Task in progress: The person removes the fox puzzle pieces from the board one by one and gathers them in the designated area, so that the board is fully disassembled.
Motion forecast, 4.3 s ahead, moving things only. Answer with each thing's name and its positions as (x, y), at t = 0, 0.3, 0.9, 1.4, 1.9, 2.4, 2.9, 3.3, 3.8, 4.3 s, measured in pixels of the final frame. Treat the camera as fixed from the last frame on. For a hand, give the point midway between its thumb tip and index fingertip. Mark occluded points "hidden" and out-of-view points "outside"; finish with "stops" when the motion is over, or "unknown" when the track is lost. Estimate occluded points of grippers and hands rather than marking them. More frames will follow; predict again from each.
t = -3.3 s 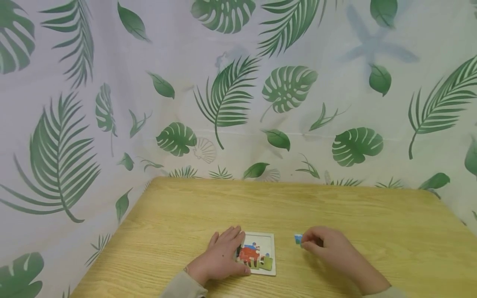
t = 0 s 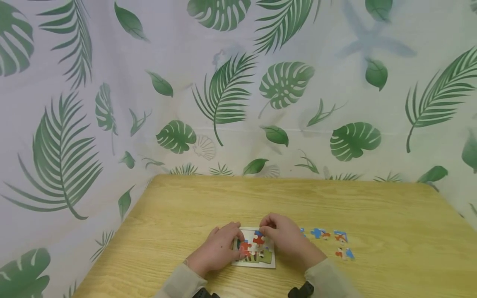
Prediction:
red and blue puzzle piece: (259, 238) (277, 237) (312, 244) (323, 248) stops
right hand: (266, 221) (283, 219) (312, 226) (320, 230) (321, 232) (321, 233) (316, 230) (304, 230) (279, 230) (261, 232)

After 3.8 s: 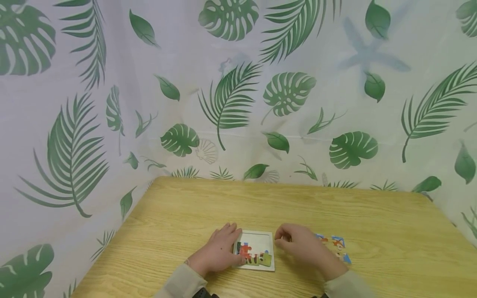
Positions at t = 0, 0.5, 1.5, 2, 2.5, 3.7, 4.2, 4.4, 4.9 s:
dark green and red puzzle piece: (243, 249) (243, 249) (242, 249) (242, 249) (243, 248) (264, 243) (292, 246) (298, 246) (300, 249)
right hand: (279, 233) (261, 235) (252, 240) (252, 241) (251, 240) (271, 229) (297, 233) (302, 234) (304, 237)

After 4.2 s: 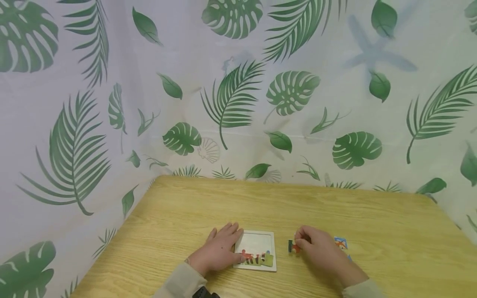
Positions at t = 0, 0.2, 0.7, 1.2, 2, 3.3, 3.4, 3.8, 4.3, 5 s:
dark green and red puzzle piece: (294, 247) (300, 247) (302, 249) (302, 250) (300, 251) (306, 251) stops
light green corner puzzle piece: (268, 260) (268, 260) (268, 260) (268, 260) (268, 260) (269, 258) (269, 258) (269, 258) (267, 258) (286, 252)
right hand: (299, 233) (304, 235) (306, 238) (306, 240) (299, 236) (268, 248) (268, 249) (268, 249) (268, 246) (289, 236)

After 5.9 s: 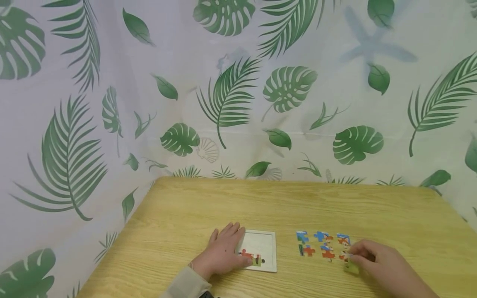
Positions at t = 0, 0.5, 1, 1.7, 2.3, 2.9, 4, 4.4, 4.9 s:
right hand: (345, 246) (348, 255) (349, 256) (348, 253) (331, 241) (304, 242) (265, 249) stops

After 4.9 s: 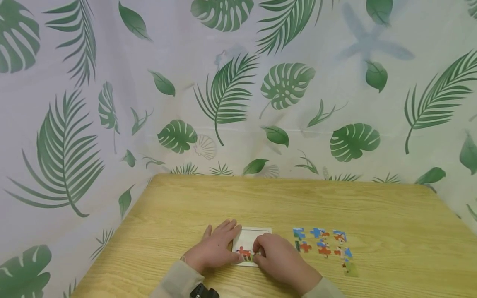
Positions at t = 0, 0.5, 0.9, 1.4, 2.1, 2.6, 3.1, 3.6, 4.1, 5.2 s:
green puzzle piece with fox legs: (250, 256) (250, 256) (251, 256) (273, 257) (320, 259) (326, 264) (325, 263) (326, 265) stops
right hand: (259, 247) (260, 246) (261, 245) (281, 243) (325, 245) (329, 249) (329, 250) (329, 250) (318, 246) (265, 241)

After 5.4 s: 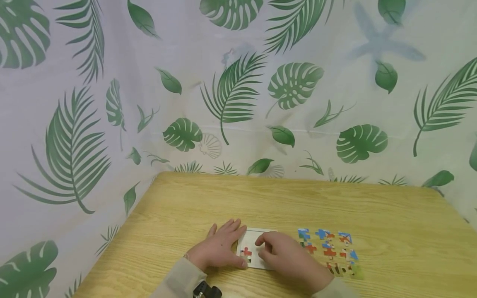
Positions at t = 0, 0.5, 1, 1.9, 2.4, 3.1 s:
red and green corner puzzle piece: (246, 254) (246, 254) (245, 254) (244, 252) (258, 254) (313, 261)
right hand: (262, 241) (259, 245) (258, 247) (256, 246) (267, 242) (315, 250)

